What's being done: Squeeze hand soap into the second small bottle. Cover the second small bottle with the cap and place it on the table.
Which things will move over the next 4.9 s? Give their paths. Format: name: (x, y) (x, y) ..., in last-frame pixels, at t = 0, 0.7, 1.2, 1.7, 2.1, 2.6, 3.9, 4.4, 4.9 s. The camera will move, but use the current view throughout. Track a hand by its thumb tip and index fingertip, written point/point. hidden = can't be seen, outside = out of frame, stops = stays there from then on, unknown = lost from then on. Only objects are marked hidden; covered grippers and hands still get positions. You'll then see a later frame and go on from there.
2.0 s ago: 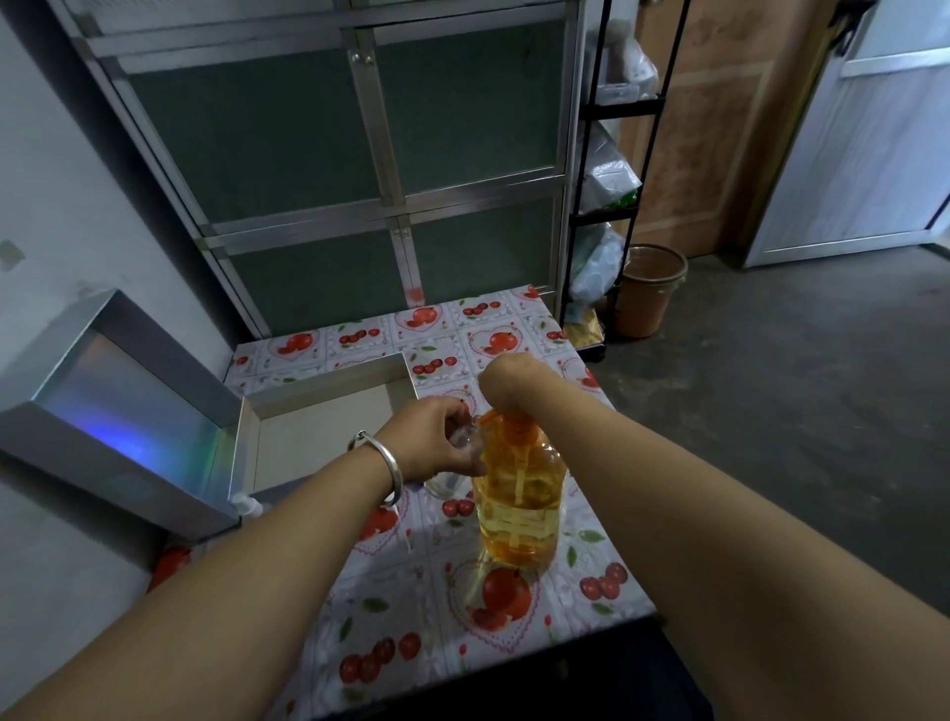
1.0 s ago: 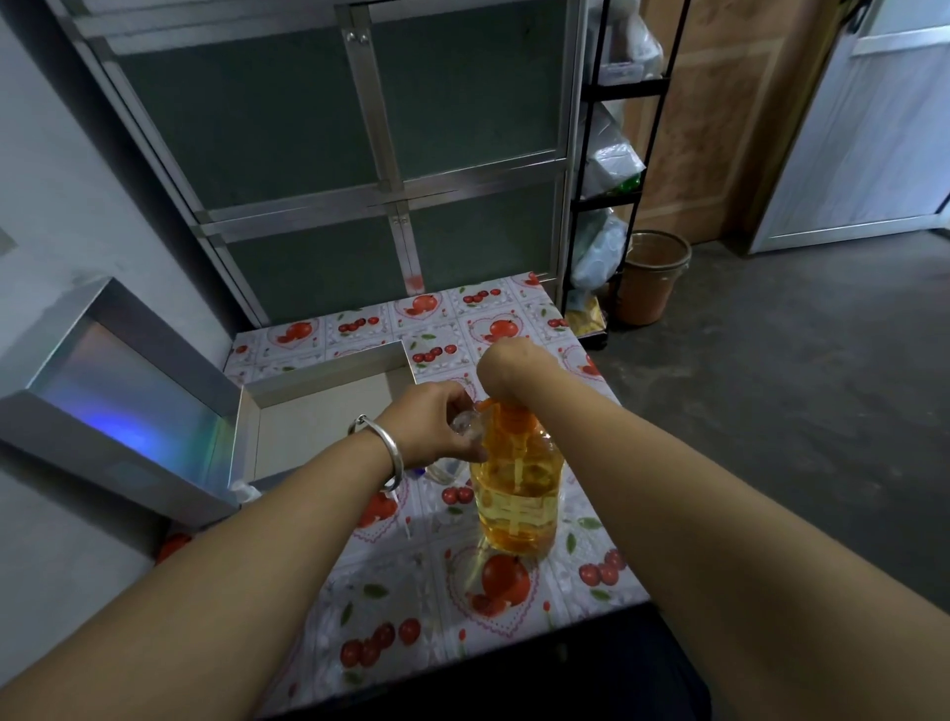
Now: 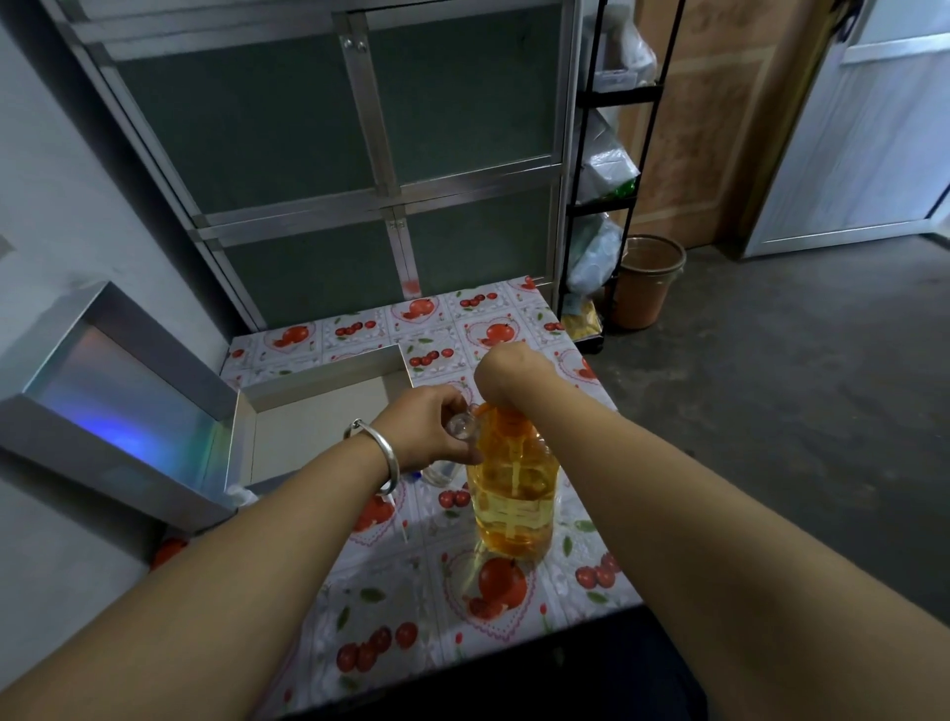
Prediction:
small clear plastic bottle: (450, 449) (451, 450) (437, 441) (373, 437) (331, 484) (341, 489) (346, 466) stops
white spray cap: hidden hidden hidden (377, 491) (377, 491) (372, 482) (325, 393) (325, 425) (328, 422)
left hand: (488, 457)/(472, 423) (490, 455)/(474, 421) (472, 445)/(459, 411) (397, 436)/(382, 402) (352, 482)/(339, 453) (357, 488)/(341, 461) (360, 460)/(354, 453) (358, 453)/(351, 438) (356, 457)/(351, 433)
right hand: (492, 381)/(492, 384) (480, 367)/(485, 354) (457, 343)/(479, 361) (380, 363)/(379, 372) (374, 441)/(365, 445) (375, 489)/(387, 481) (325, 408)/(328, 395) (325, 436)/(325, 424) (312, 433)/(338, 427)

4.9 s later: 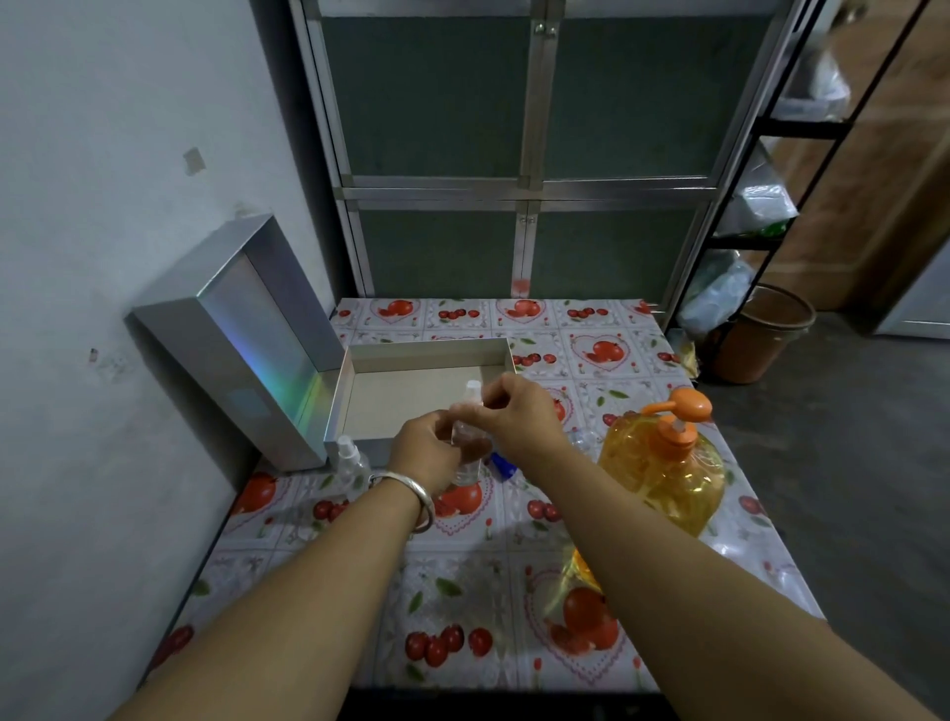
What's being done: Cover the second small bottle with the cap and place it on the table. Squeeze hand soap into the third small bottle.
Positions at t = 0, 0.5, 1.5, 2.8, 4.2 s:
small clear plastic bottle: (468, 446) (454, 447) (434, 461) (398, 477) (402, 483)
white spray cap: (473, 394) (459, 397) (437, 409) (399, 441) (397, 458)
left hand: (484, 439)/(481, 413) (479, 434)/(470, 413) (433, 453)/(446, 435) (408, 491)/(397, 474) (516, 464)/(528, 462)
right hand: (449, 402)/(473, 402) (444, 406)/(447, 395) (415, 422)/(431, 406) (384, 452)/(401, 455) (510, 372)/(497, 383)

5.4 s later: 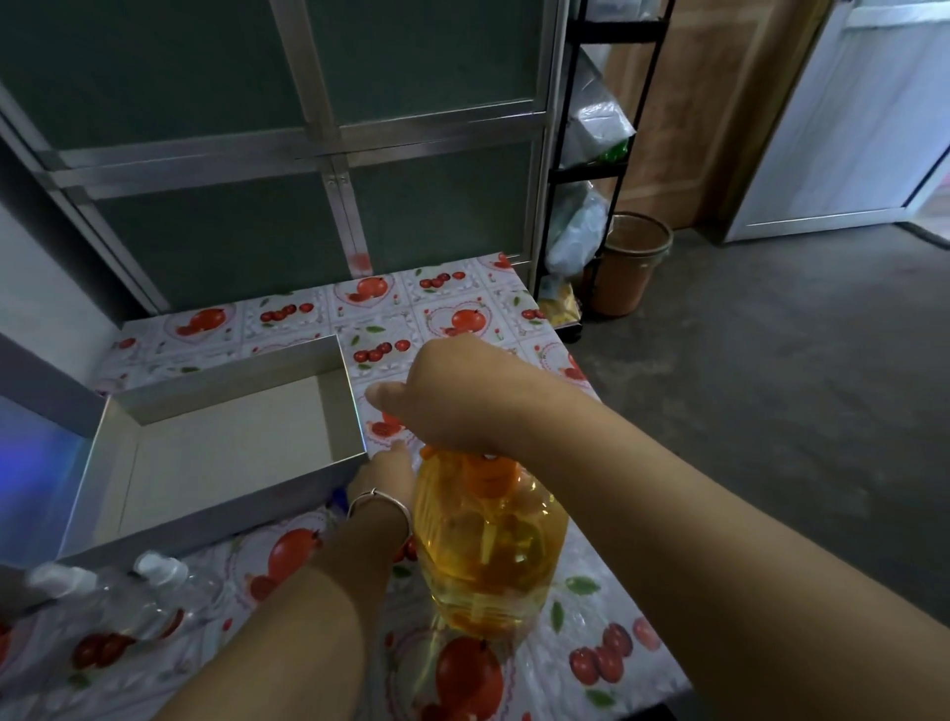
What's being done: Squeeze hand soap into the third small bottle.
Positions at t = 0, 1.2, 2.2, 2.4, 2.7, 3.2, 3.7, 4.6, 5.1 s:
small clear bottle with bluish label: hidden (389, 439) (389, 490) (392, 504) (384, 517) (385, 520) (383, 533) stops
left hand: (412, 460)/(402, 465) (389, 366)/(389, 378) (430, 527)/(414, 469) (432, 539)/(420, 486) (430, 539)/(418, 487) (432, 551)/(408, 501) stops
right hand: (368, 378)/(427, 403) (412, 409)/(418, 403) (446, 387)/(440, 364) (461, 414)/(454, 390) (457, 417)/(441, 381) (457, 418)/(457, 407) (448, 415)/(448, 396) (451, 410)/(444, 384) (446, 408)/(453, 404)

